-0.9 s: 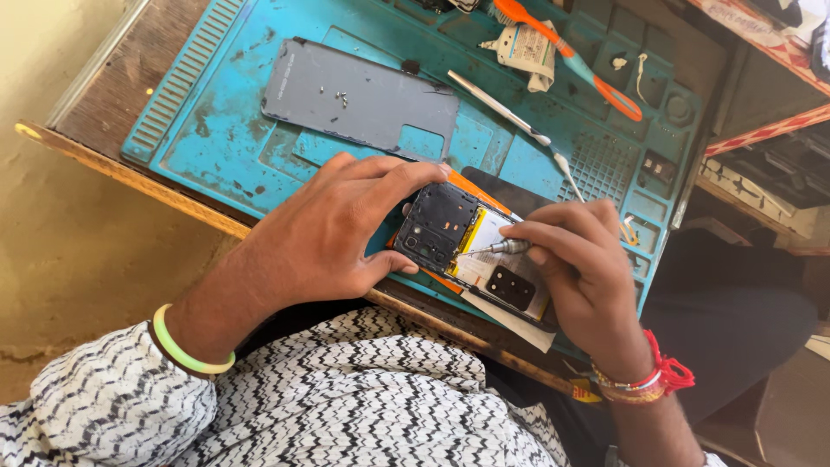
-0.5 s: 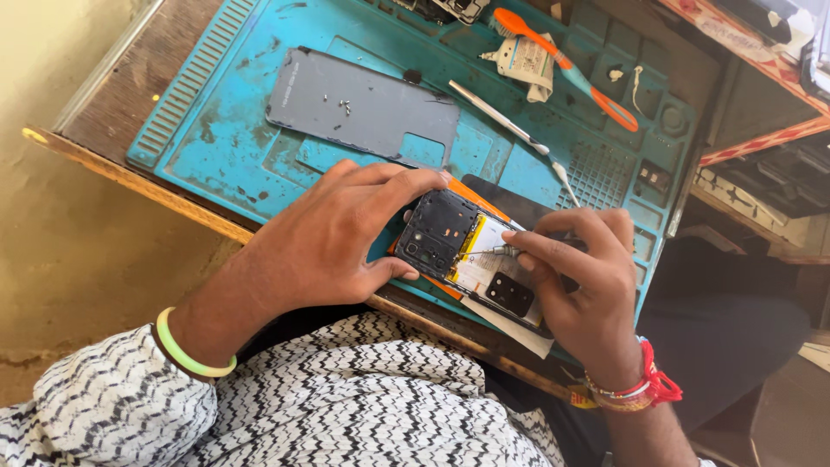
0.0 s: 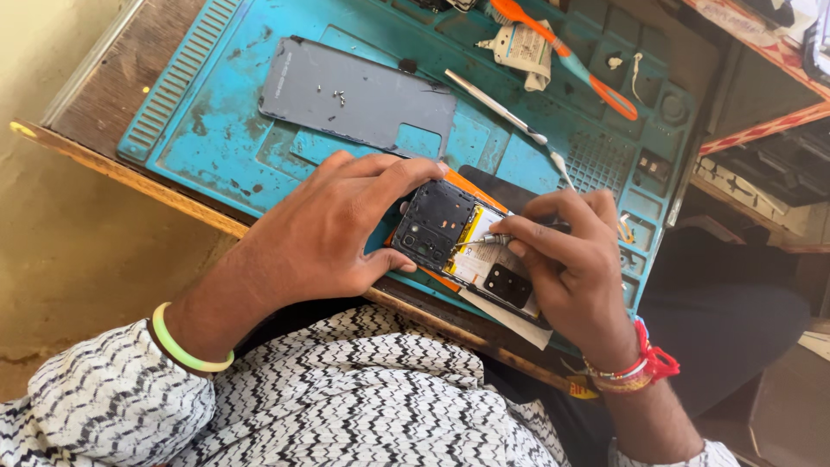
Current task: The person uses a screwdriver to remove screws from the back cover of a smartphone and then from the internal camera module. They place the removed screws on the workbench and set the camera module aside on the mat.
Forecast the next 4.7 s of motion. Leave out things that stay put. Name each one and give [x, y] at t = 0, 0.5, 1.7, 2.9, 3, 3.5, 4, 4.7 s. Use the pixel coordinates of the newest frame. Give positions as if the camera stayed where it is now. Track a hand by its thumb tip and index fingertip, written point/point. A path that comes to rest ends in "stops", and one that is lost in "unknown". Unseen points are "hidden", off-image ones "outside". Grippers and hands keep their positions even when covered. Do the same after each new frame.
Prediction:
metal precision screwdriver: [501, 239] [499, 240] [468, 259] [490, 233] [496, 232] [516, 242] [611, 207] [574, 280]
right hand: [516, 242]/[499, 223] [514, 242]/[497, 226] [461, 271]/[473, 259] [477, 257]/[487, 259] [481, 260]/[484, 264] [494, 256]/[494, 243] [573, 207]/[570, 203] [541, 282]/[545, 262]

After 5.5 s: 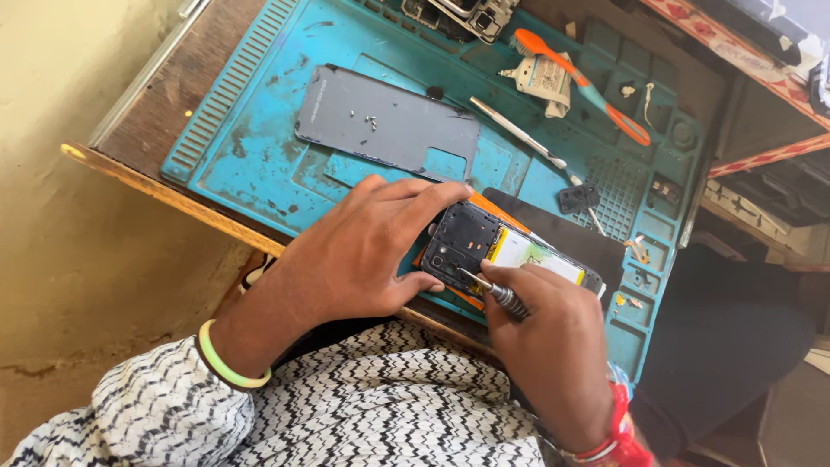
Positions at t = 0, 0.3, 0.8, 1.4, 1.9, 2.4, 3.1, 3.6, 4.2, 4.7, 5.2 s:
metal precision screwdriver: [503, 296] [497, 273] [489, 275] [536, 274] [542, 269] [529, 267] [526, 265] [528, 263] stops
right hand: [485, 290]/[488, 266] [480, 278]/[497, 270] [479, 280]/[492, 259] [551, 286]/[537, 257] [548, 283]/[528, 255] [538, 276]/[522, 254] [543, 279]/[521, 252] [540, 275]/[516, 250] [539, 271]/[522, 250] [536, 278]/[515, 257] [542, 278]/[510, 255]

